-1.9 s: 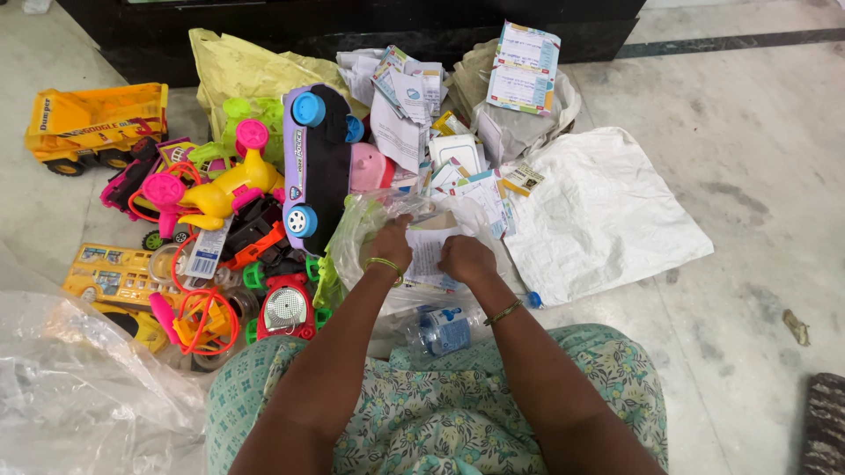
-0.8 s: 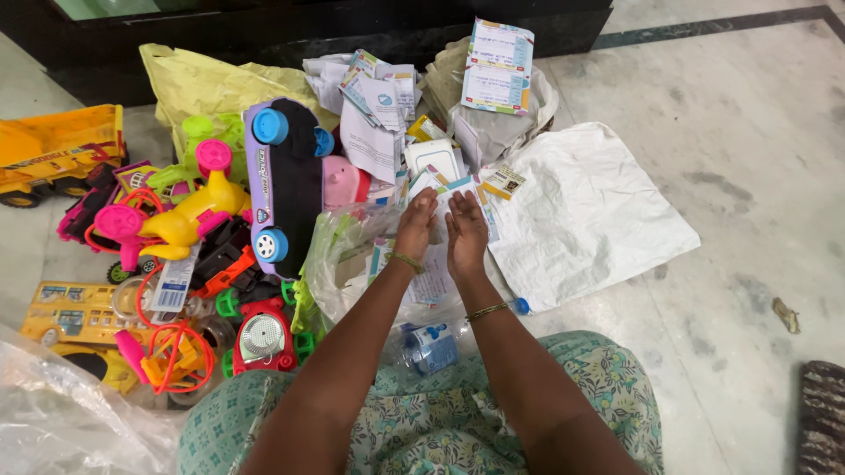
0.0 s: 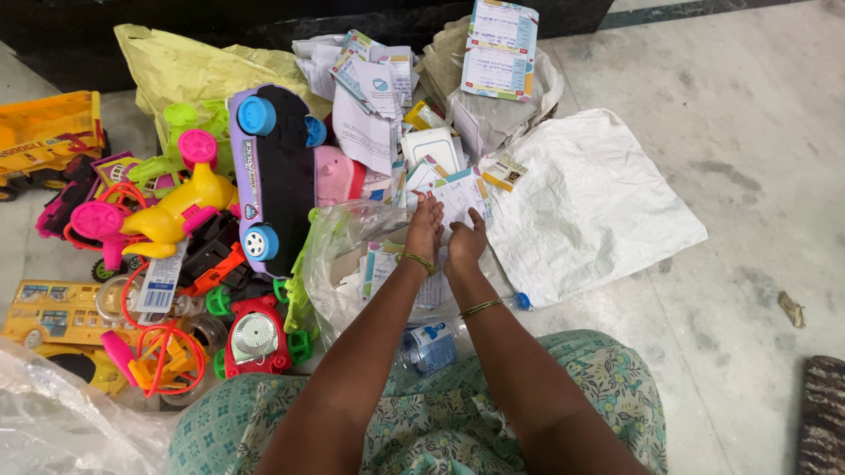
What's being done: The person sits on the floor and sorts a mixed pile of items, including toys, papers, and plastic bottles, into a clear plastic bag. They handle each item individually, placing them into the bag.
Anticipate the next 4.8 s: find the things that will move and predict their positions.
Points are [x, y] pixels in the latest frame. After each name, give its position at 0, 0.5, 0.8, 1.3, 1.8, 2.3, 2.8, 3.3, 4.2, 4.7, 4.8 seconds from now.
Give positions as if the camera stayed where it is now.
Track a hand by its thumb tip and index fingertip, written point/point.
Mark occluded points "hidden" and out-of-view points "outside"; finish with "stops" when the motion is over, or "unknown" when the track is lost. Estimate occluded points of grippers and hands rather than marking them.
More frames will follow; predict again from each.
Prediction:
clear plastic bag: [385, 267] [385, 267] [385, 267] [385, 267] [385, 267] [385, 267] [385, 267] [385, 267] [397, 268] [401, 275] [401, 275]
folded white paper sheet: [452, 208] [451, 211] [450, 212] [444, 204] [413, 203] [403, 261] [402, 275] [405, 281] [403, 288] stops
left hand: [420, 196]/[434, 198] [409, 200]/[423, 200] [407, 201]/[422, 200] [413, 195]/[425, 188] [392, 210]/[373, 185] [368, 263]/[364, 228] [372, 266]/[374, 249] [375, 275]/[376, 259] [402, 234]/[399, 210] [371, 198]/[386, 185] [369, 198]/[387, 191]
right hand: [454, 226]/[469, 211] [452, 231]/[486, 216] [453, 231]/[480, 221] [459, 206]/[459, 203] [445, 213]/[454, 208] [427, 273]/[428, 240] [428, 287]/[426, 260] [428, 300]/[427, 275] [410, 240]/[407, 229] [420, 223]/[420, 193] [417, 220]/[417, 196]

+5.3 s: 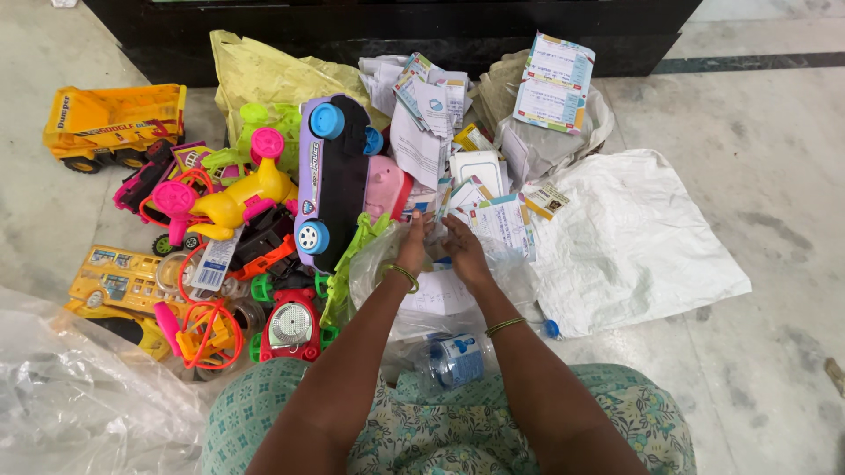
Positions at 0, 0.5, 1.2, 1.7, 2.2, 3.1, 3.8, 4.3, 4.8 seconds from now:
white printed leaflet: [437, 214] [437, 213] [461, 184] [438, 218] [448, 268] [430, 262] [428, 260] [430, 266] [437, 257]
small yellow and white box: [544, 199] [544, 199] [544, 199] [544, 199] [544, 199] [544, 199] [558, 202] [549, 193] [440, 283]
left hand: [414, 214]/[433, 215] [413, 214]/[437, 218] [416, 212]/[444, 222] [428, 229]/[433, 225] [416, 264]/[383, 234] [447, 325]/[449, 274] [452, 321]/[449, 268] [464, 270]/[444, 248] [422, 262]/[413, 235]
right hand: [445, 244]/[442, 220] [449, 239]/[442, 225] [483, 230]/[482, 218] [480, 244]/[479, 237] [489, 263]/[482, 248] [518, 251]/[519, 251] [542, 221]/[551, 202] [551, 215]/[556, 206] [462, 277]/[460, 272]

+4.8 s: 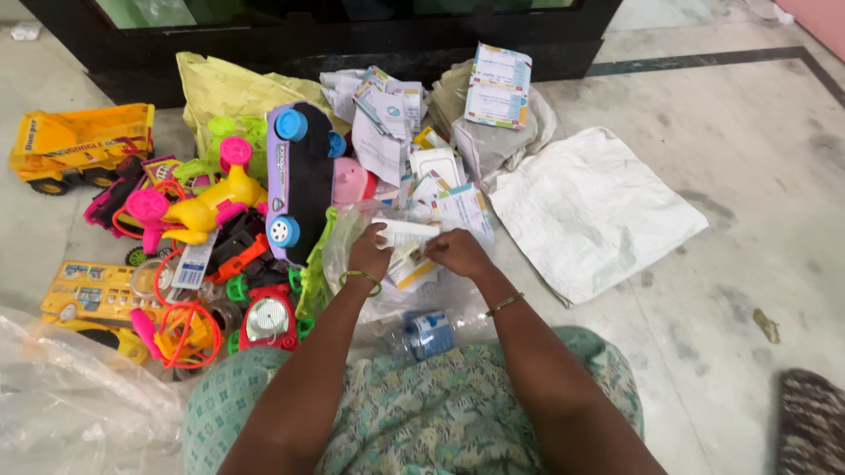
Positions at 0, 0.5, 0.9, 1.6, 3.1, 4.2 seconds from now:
clear plastic bag: [407, 261] [409, 271] [413, 266] [406, 264] [505, 240] [496, 242]
small yellow and white box: [413, 269] [488, 258] stops
plastic bottle with blue label: [433, 334] [434, 330] [420, 299] [427, 109] stops
left hand: [393, 246]/[383, 222] [393, 295]/[408, 284] [371, 284]/[387, 272] [393, 274]/[393, 260] [430, 239]/[444, 210] [430, 249]/[424, 226]
right hand: [431, 256]/[430, 251] [442, 363]/[414, 317] [425, 337]/[416, 286] [407, 187]/[403, 140] [564, 209]/[571, 186] [366, 300]/[373, 277]

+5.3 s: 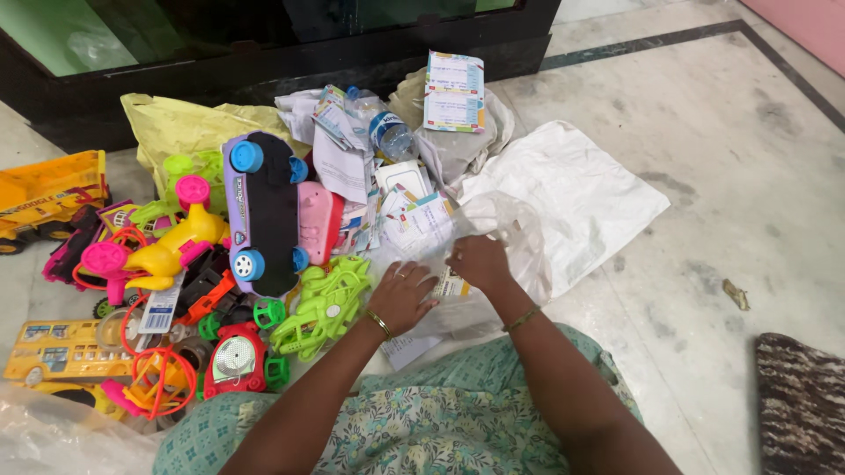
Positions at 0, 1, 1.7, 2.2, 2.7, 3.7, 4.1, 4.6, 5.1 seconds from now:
clear plastic bag: [469, 264] [460, 266] [455, 266] stops
colourful label card: [425, 222] [425, 222] [406, 224] [405, 202] [421, 217] [456, 266] [450, 261] [449, 267] [456, 274]
left hand: [439, 304]/[438, 279] [425, 285]/[417, 262] [423, 271]/[418, 251] [398, 248]/[395, 240] [362, 235]/[373, 226] [426, 291]/[427, 264] [430, 302]/[420, 269] [427, 306]/[424, 267] [440, 313]/[430, 272]
right hand: [454, 267]/[465, 267] [445, 225]/[459, 204] [429, 214]/[436, 210] [447, 196]/[454, 198] [469, 196]/[470, 194] [498, 230]/[501, 225] [488, 228]/[484, 228] [490, 231]/[491, 237] [487, 247]/[479, 235]

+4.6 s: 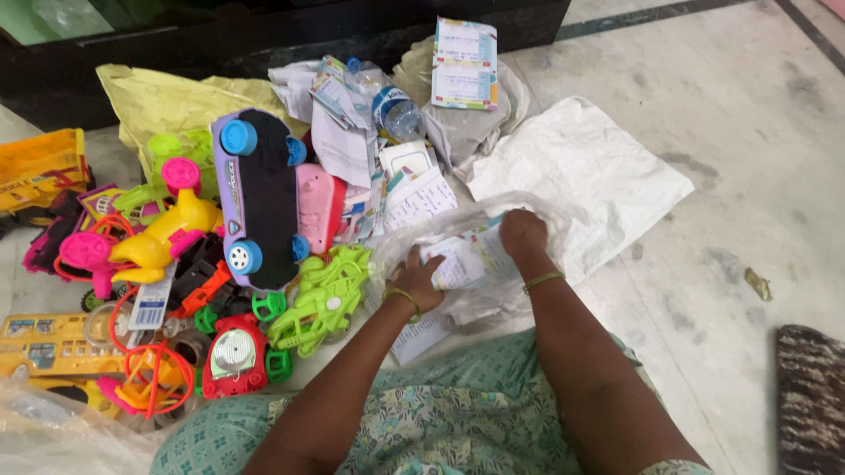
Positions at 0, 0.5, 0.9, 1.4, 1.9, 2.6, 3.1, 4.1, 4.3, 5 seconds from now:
small flattened carton: hidden hidden hidden hidden hidden [384, 200] [384, 200] [384, 200] [382, 206] [407, 215]
left hand: [445, 298]/[442, 256] [460, 306]/[449, 263] [382, 411]/[353, 394] [232, 359]/[239, 344] [408, 242]/[407, 240] [387, 216]/[397, 222] [393, 219]/[408, 221] [382, 226]/[399, 232] [385, 231]/[400, 241] [382, 223]/[394, 228]
right hand: [510, 220]/[511, 225] [507, 236]/[499, 223] [448, 277]/[469, 262] [422, 282]/[418, 275] [387, 309]/[394, 307] [441, 219]/[455, 202] [444, 219]/[450, 199] [423, 233]/[423, 214] [417, 246]/[415, 231] [426, 219]/[421, 208]

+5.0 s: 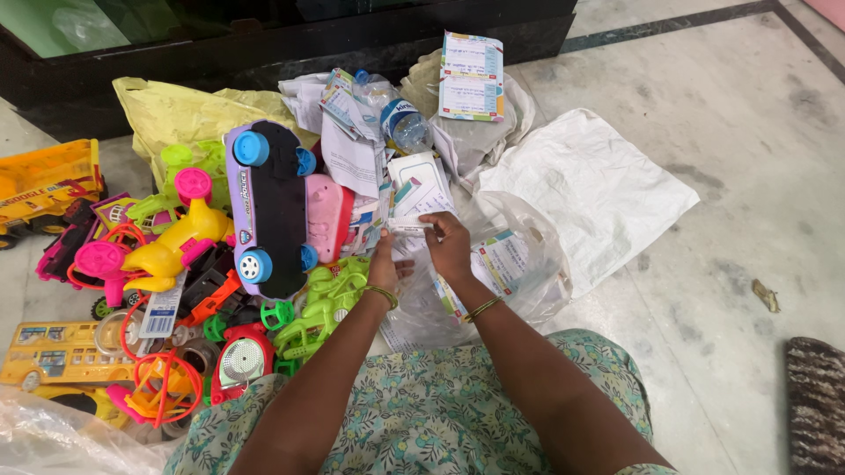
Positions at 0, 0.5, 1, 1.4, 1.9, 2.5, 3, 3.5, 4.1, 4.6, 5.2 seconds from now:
small flattened carton: [408, 226] [446, 242] hidden hidden hidden hidden hidden hidden hidden hidden hidden
handwritten paper note: [424, 206] [424, 206] [424, 206] [424, 206] [423, 218] [421, 220] [422, 214] [441, 216] [480, 280] [473, 270] [478, 279]
left hand: [384, 233]/[396, 237] [422, 241]/[427, 229] [457, 281]/[464, 276] [426, 254]/[425, 238] [408, 246]/[417, 241] [405, 245]/[418, 240] [404, 245]/[422, 240] [412, 240]/[413, 223] [452, 278]/[462, 278] [455, 279]/[442, 258] [454, 274]/[450, 252]
right hand: [427, 230]/[422, 219] [465, 238]/[456, 229] [496, 254]/[503, 247] [439, 230]/[438, 211] [441, 230]/[457, 203] [440, 237]/[452, 221] [441, 225]/[442, 217] [472, 217]/[471, 216] [502, 257]/[500, 232] [497, 242]/[495, 238] [446, 240]/[446, 234]

